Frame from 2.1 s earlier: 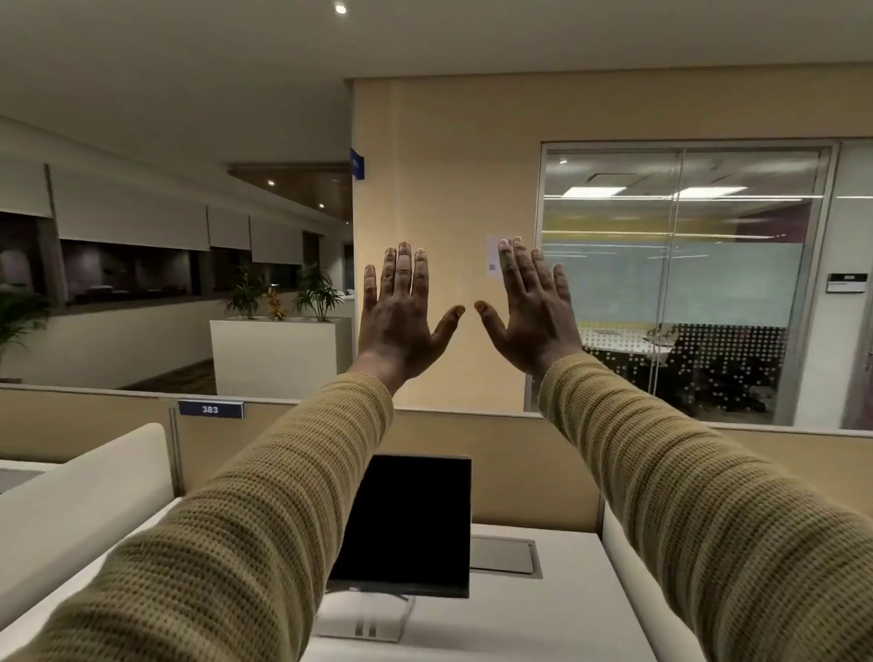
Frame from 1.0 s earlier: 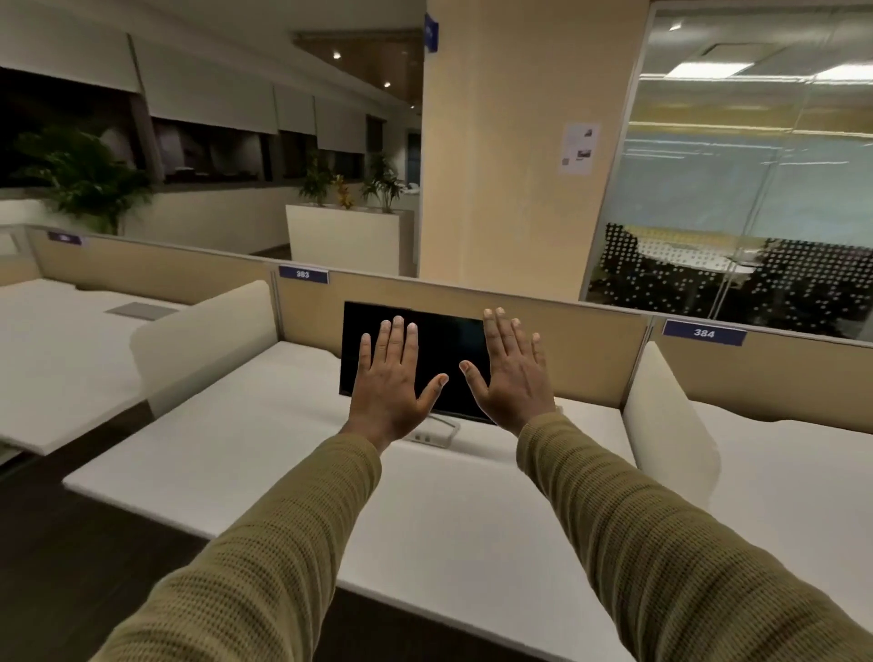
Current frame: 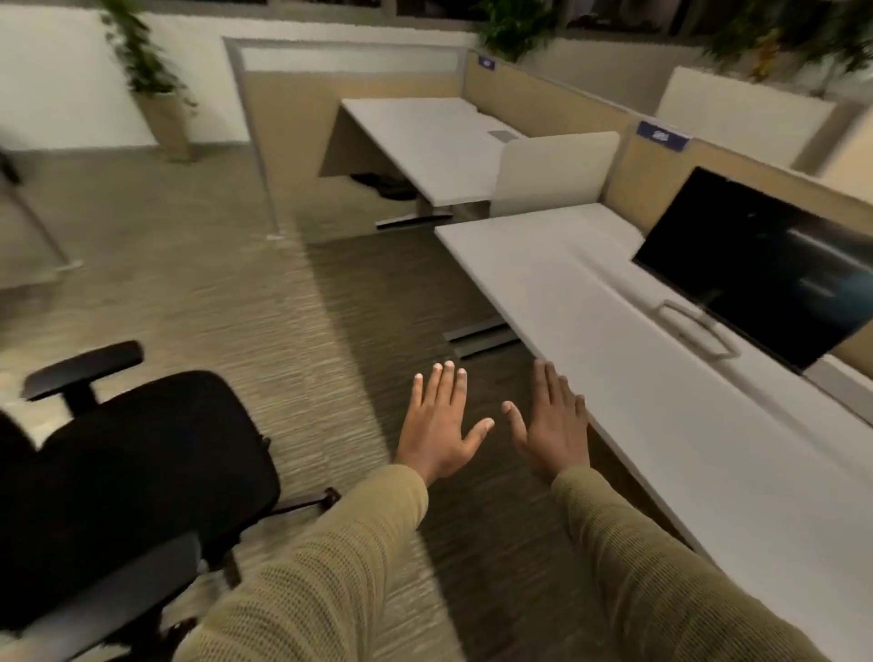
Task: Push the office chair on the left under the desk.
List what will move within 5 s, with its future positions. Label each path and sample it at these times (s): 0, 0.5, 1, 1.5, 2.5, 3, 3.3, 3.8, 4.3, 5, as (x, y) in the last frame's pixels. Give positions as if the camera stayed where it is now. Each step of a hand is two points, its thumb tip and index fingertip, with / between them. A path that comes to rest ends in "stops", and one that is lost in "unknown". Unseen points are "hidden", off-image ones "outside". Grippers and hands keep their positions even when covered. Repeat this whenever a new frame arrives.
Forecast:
black mesh office chair: (116, 498) (116, 498) (116, 498) outside (53, 404) (153, 318) (182, 278) (185, 213) (190, 174) (229, 156)
left hand: (480, 418)/(450, 372) (285, 431)/(250, 405) (115, 522)/(62, 527) outside (39, 447)/(7, 461) (153, 344)/(126, 356) (186, 298)/(170, 310) (174, 235)/(175, 240) (131, 107)/(128, 106) (192, 94)/(197, 104)
right hand: (499, 401)/(531, 361) (328, 409)/(350, 363) (157, 496)/(170, 443) (83, 619)/(88, 553) (213, 493)/(200, 455) (252, 380)/(260, 362) (254, 328)/(267, 320) (133, 166)/(153, 178) (114, 149)/(142, 132) (167, 118)/(187, 103)

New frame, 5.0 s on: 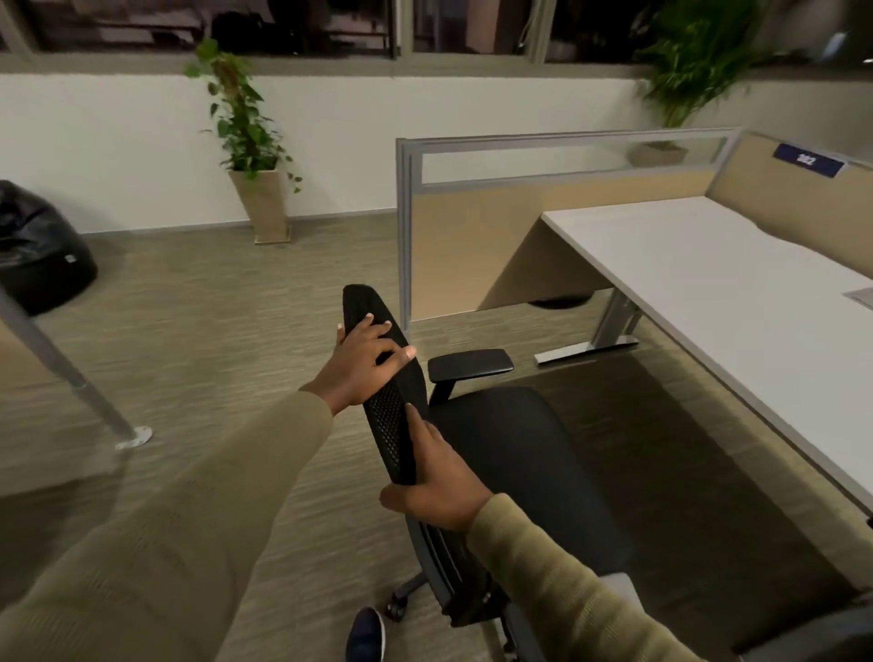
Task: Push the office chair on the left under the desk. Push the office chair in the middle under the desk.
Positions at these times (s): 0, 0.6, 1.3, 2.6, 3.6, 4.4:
black mesh office chair: (471, 471) (497, 360) (548, 322) (579, 321) stops
left hand: (411, 346)/(407, 351) (484, 258)/(470, 279) (560, 232)/(542, 245) (605, 286)/(619, 254) (614, 651)/(662, 592) outside
right hand: (385, 489)/(412, 394) (490, 335)/(499, 295) (579, 286)/(580, 255) (615, 318)/(661, 291) (606, 655)/outside outside

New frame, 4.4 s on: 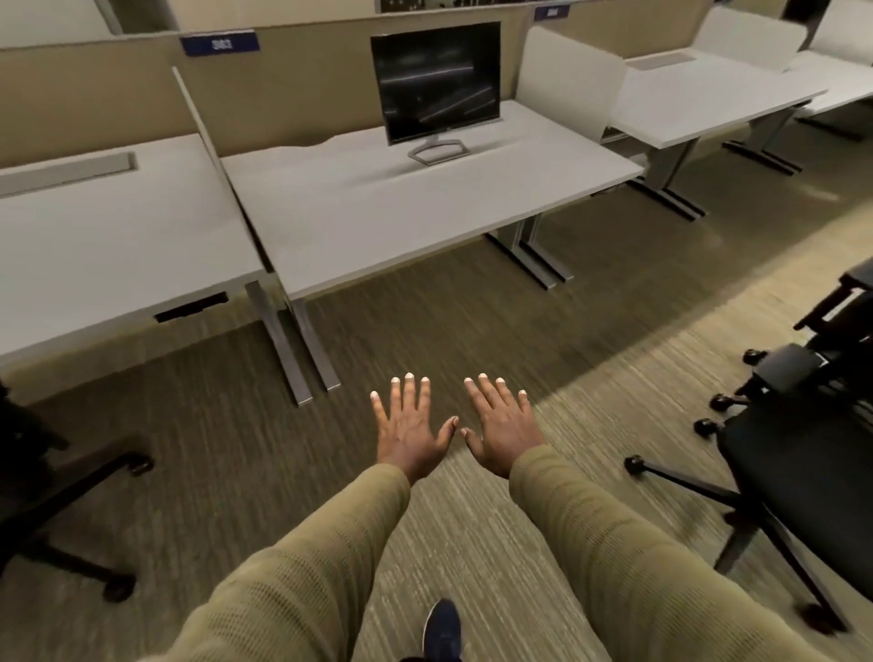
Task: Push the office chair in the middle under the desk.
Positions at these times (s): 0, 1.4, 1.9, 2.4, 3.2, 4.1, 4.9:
black mesh office chair: (812, 478) (812, 478) (812, 478) (812, 478) (812, 478) outside outside
black mesh office chair: (839, 321) (839, 321) (839, 321) (839, 321) (839, 321) outside outside
left hand: (457, 411)/(425, 374) (820, 388)/(761, 358) outside/(820, 340) outside outside outside outside
right hand: (466, 422)/(474, 373) (844, 408)/(840, 359) outside outside outside outside outside

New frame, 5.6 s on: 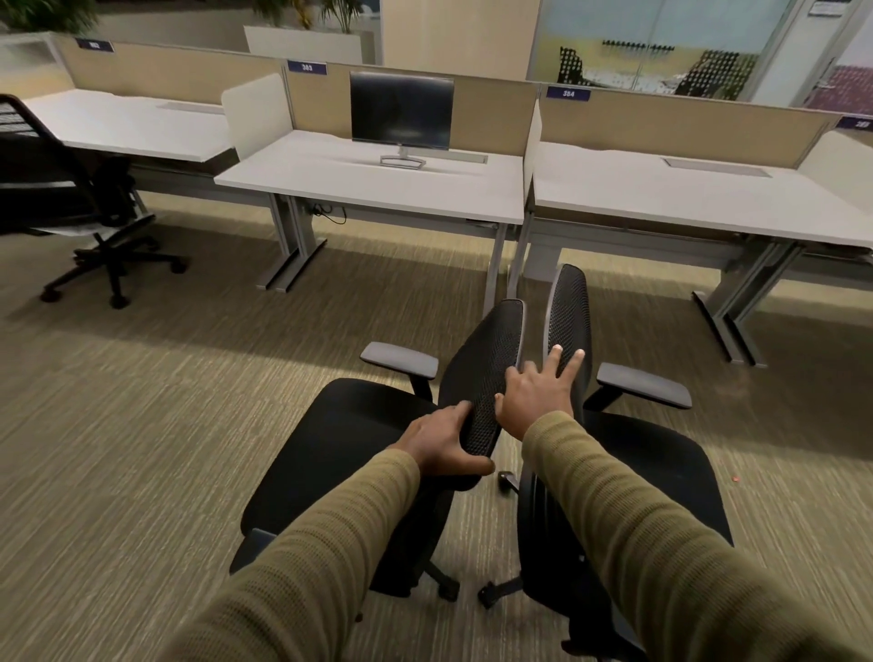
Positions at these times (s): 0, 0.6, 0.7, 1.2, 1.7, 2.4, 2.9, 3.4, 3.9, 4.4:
black mesh office chair: (402, 457) (322, 422) (302, 411) (257, 375) (257, 325) (285, 275) (305, 243) (315, 238) (317, 234) (322, 230)
black mesh office chair: (600, 471) (610, 412) stops
left hand: (490, 464)/(472, 413) (303, 406)/(323, 356) (275, 397)/(297, 348) (198, 332)/(209, 302) (193, 272)/(187, 253) (224, 210)/(224, 206) (242, 177)/(242, 175) (261, 169)/(257, 166) (259, 166)/(259, 161) (266, 181)/(251, 156)
right hand: (496, 393)/(515, 380) (368, 362)/(364, 320) (345, 353)/(344, 314) (276, 309)/(279, 285) (267, 262)/(276, 247) (285, 211)/(296, 201) (291, 192)/(306, 167) (301, 184)/(320, 156) (301, 179)/(319, 152) (298, 194)/(316, 168)

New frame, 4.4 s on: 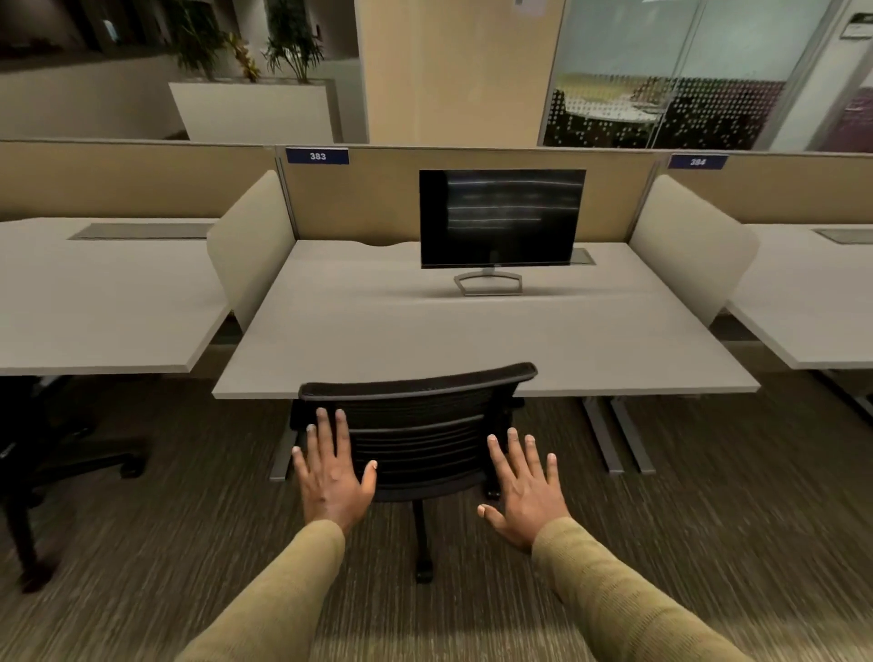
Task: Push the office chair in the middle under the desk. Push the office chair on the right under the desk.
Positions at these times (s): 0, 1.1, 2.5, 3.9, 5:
left hand: (380, 465)/(340, 417) outside/(824, 600) outside unknown
right hand: (483, 507)/(507, 438) outside outside unknown

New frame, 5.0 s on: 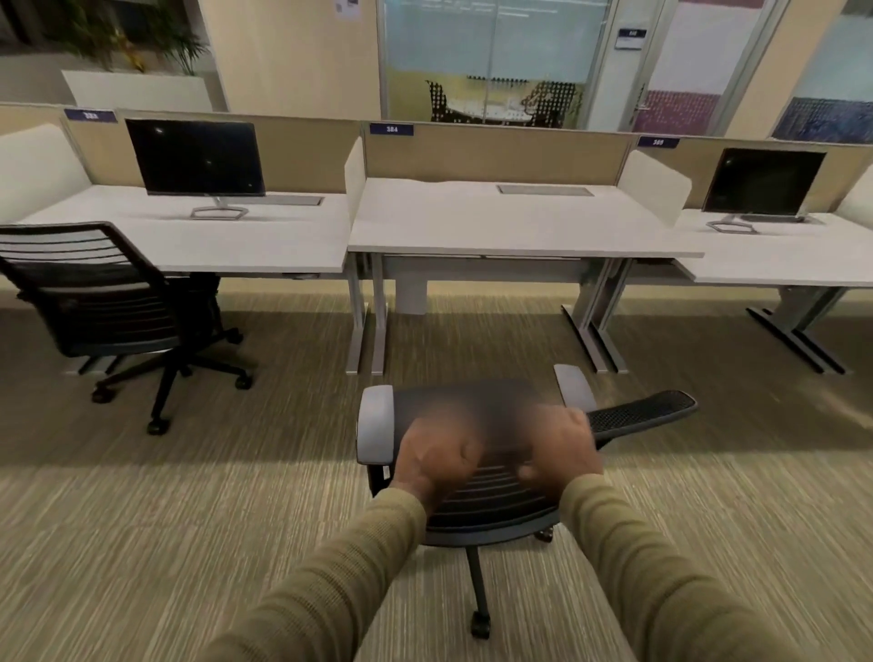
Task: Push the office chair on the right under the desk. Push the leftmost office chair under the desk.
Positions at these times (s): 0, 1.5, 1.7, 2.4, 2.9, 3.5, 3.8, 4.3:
black mesh office chair: (491, 471) (446, 240) (438, 234) (452, 224) (466, 218) (475, 204) stops
left hand: (476, 421)/(464, 432) (431, 236)/(423, 249) (418, 229)/(410, 241) (423, 209)/(417, 223) (420, 211)/(408, 215) (408, 247)/(385, 229) (352, 243)/(321, 227) (197, 251)/(152, 237)
right hand: (518, 456)/(524, 422) (474, 262)/(476, 250) (458, 254)/(462, 240) (458, 231)/(466, 217) (451, 235)/(462, 209) (413, 261)/(421, 229) (364, 249)/(373, 218) (213, 253)/(217, 217)

